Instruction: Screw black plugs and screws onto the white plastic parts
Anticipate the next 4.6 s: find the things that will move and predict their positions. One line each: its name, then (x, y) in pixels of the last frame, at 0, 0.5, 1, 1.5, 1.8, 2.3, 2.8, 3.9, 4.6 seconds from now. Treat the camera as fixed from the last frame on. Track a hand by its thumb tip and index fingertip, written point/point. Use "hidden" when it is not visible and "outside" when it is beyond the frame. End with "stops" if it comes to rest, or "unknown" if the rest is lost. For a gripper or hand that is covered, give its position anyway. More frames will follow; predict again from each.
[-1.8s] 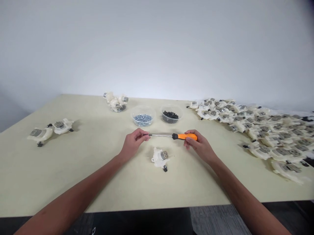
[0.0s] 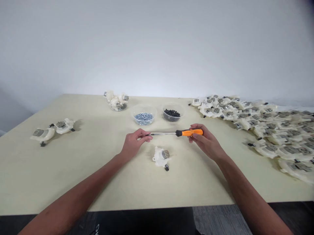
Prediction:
right hand: (193, 132)/(190, 129) (195, 130)/(190, 133) (193, 131)/(189, 131) (193, 130)/(189, 135) (194, 129)/(190, 133) (194, 131)/(190, 130) (194, 131)/(189, 135) (194, 133)/(190, 132) (191, 134)/(188, 138)

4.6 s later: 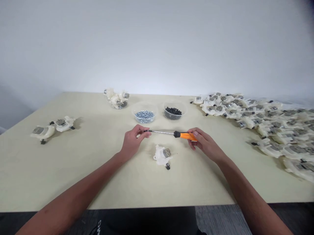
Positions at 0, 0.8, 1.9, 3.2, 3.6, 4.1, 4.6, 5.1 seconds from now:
white plastic part with metal insert: (163, 155) (163, 155) (163, 155) (161, 141) (164, 138) (162, 140) stops
small black plug with screw: (147, 131) (147, 131) (147, 130) (147, 130) (151, 135) (153, 137) stops
left hand: (150, 132)/(147, 132) (151, 133)/(148, 134) (150, 132)/(147, 130) (149, 131)/(151, 129) (152, 136)/(155, 134) (153, 138)/(156, 138) (153, 139)/(154, 141) (154, 139)/(153, 139)
right hand: (193, 133)/(190, 136) (196, 131)/(192, 130) (197, 129)/(192, 131) (158, 147)/(157, 135) (165, 146)/(159, 129) (161, 139)/(159, 135) (158, 140)/(157, 137) (159, 140)/(155, 139)

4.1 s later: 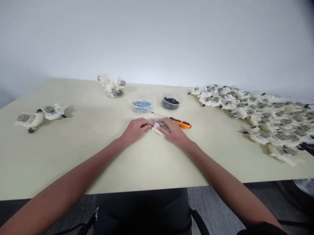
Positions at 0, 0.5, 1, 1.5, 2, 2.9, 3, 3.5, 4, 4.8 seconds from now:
orange and black screwdriver: (173, 120) (173, 120) (173, 120) (173, 120) (173, 120) (173, 120) (173, 120) (173, 120) (173, 120) (197, 97)
white plastic part with metal insert: (159, 128) (158, 128) (158, 129) (161, 125) (159, 127) (156, 130) (156, 129) (156, 129) (157, 128) (163, 137)
small black plug with screw: (150, 125) (150, 127) (150, 127) hidden hidden (149, 125) (150, 125) (149, 125) (149, 126) (153, 134)
left hand: (150, 126)/(153, 127) (150, 127)/(151, 130) (151, 128)/(150, 128) (153, 125)/(153, 122) (154, 123)/(152, 123) (150, 126)/(150, 125) (150, 126)/(150, 124) (150, 127)/(149, 126) (150, 127)/(149, 127) (152, 137)/(153, 136)
right hand: (158, 127)/(156, 124) (156, 128)/(155, 125) (157, 128)/(152, 127) (163, 120)/(157, 119) (161, 121)/(155, 120) (156, 126)/(151, 125) (155, 126)/(151, 126) (154, 126)/(152, 126) (158, 125)/(155, 116) (207, 73)/(211, 74)

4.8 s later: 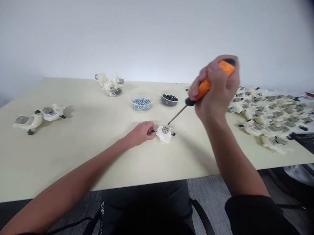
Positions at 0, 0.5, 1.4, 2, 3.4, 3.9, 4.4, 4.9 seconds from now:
orange and black screwdriver: (197, 94) (171, 107) (172, 108) (175, 110) (187, 106) (190, 124) (184, 127) (187, 129)
white plastic part with metal insert: (164, 133) (166, 137) (165, 136) (166, 135) (164, 133) (155, 130) (156, 130) (156, 132)
small black plug with screw: (154, 131) (156, 134) (155, 134) (155, 134) (155, 127) (152, 119) (152, 118) (154, 121)
left hand: (154, 133)/(155, 132) (156, 136)/(155, 135) (155, 138)/(155, 135) (156, 136)/(156, 135) (157, 131)/(156, 128) (153, 122)/(152, 121) (157, 124)/(156, 121) (157, 128)/(158, 125)
right hand: (206, 70)/(211, 71) (174, 82)/(176, 90) (174, 82)/(175, 90) (189, 88)/(182, 91) (194, 99)/(199, 88) (200, 129)/(200, 122) (193, 132)/(192, 128) (196, 134)/(196, 128)

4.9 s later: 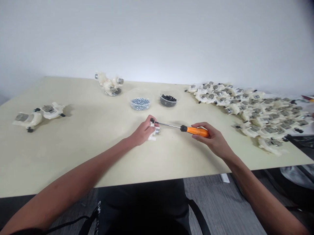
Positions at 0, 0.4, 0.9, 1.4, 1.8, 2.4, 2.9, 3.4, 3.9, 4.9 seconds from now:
right hand: (193, 134)/(194, 129) (196, 130)/(196, 126) (198, 128)/(199, 123) (194, 132)/(196, 127) (191, 134)/(192, 129) (201, 129)/(204, 123) (197, 126)/(197, 122) (194, 129)/(194, 125) (191, 128)/(191, 125) (198, 133)/(203, 127)

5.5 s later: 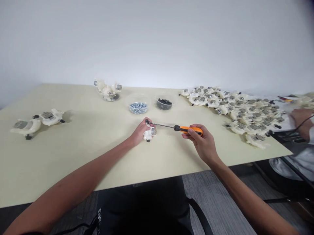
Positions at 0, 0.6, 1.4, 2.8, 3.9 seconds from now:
left hand: (151, 128)/(150, 124) (152, 130)/(152, 124) (153, 130)/(152, 126) (154, 133)/(154, 128) (154, 136)/(154, 128)
right hand: (190, 129)/(191, 127) (194, 127)/(196, 124) (193, 126)/(194, 124) (191, 129)/(189, 128) (197, 127)/(195, 124)

